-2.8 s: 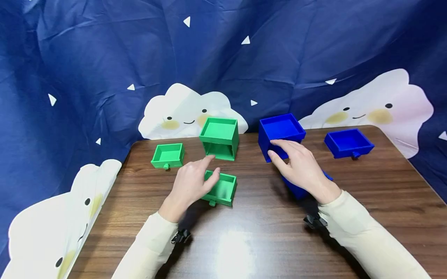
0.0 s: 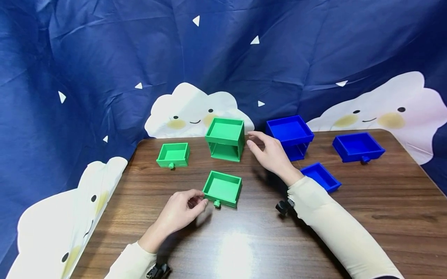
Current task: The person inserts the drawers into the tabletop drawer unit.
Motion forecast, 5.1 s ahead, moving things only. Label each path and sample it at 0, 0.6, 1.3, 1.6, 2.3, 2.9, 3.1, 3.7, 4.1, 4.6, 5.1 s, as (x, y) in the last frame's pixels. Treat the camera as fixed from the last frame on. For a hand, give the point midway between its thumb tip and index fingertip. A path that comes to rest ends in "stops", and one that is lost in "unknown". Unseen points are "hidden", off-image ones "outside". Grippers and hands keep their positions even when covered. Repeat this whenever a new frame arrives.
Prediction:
small green drawer: (223, 188) (223, 188) (223, 188) (223, 188) (222, 189) (222, 188) (222, 189) (221, 189) (220, 184) (220, 178) (220, 174)
left hand: (211, 199) (215, 205) (218, 207) (220, 207) (226, 207) (227, 207) (227, 206) (225, 205) (223, 199) (224, 193) (225, 187)
right hand: (253, 138) (249, 133) (247, 132) (245, 130) stops

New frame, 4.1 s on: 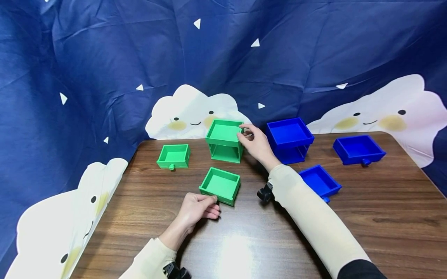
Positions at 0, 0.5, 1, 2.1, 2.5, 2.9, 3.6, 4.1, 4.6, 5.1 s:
small green drawer: (220, 186) (220, 180) (220, 176) (221, 167) (221, 166) (221, 164) (223, 160) stops
left hand: (223, 201) (224, 194) (225, 189) (227, 179) (227, 178) (228, 176) (229, 172) (229, 169) (230, 167) (230, 165)

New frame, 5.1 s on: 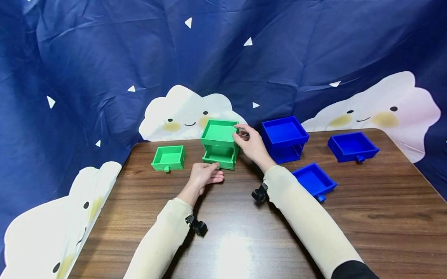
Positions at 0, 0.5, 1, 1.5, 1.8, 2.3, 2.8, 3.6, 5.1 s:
left hand: (226, 166) (226, 164) (227, 162) (227, 159) (227, 160) (224, 163) (220, 165) (210, 167) (192, 169)

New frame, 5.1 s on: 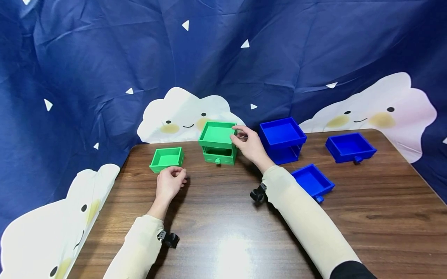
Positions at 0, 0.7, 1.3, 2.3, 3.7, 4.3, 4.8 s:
left hand: (190, 170) (180, 170) (173, 170) stops

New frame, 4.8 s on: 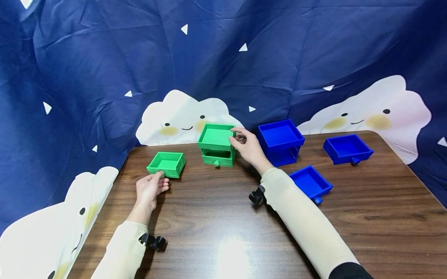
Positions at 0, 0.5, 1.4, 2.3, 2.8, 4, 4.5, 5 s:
small green drawer: (166, 164) (168, 165) (172, 167) (177, 167) (182, 168) (195, 166) (200, 166) (205, 165)
left hand: (169, 174) (171, 174) (176, 177) (182, 177) (186, 179) (198, 178) (204, 177) (209, 177)

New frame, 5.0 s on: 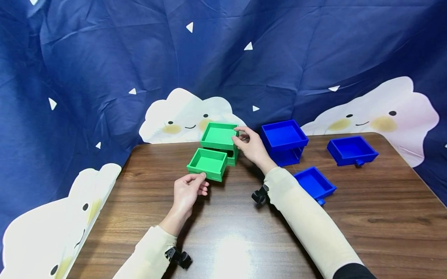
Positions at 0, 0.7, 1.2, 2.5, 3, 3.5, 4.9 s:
small green drawer: (207, 164) (211, 164) (213, 163) (216, 160) (217, 158) (217, 155) (218, 150)
left hand: (211, 176) (215, 175) (217, 174) (220, 170) (223, 165) (224, 160) (226, 154)

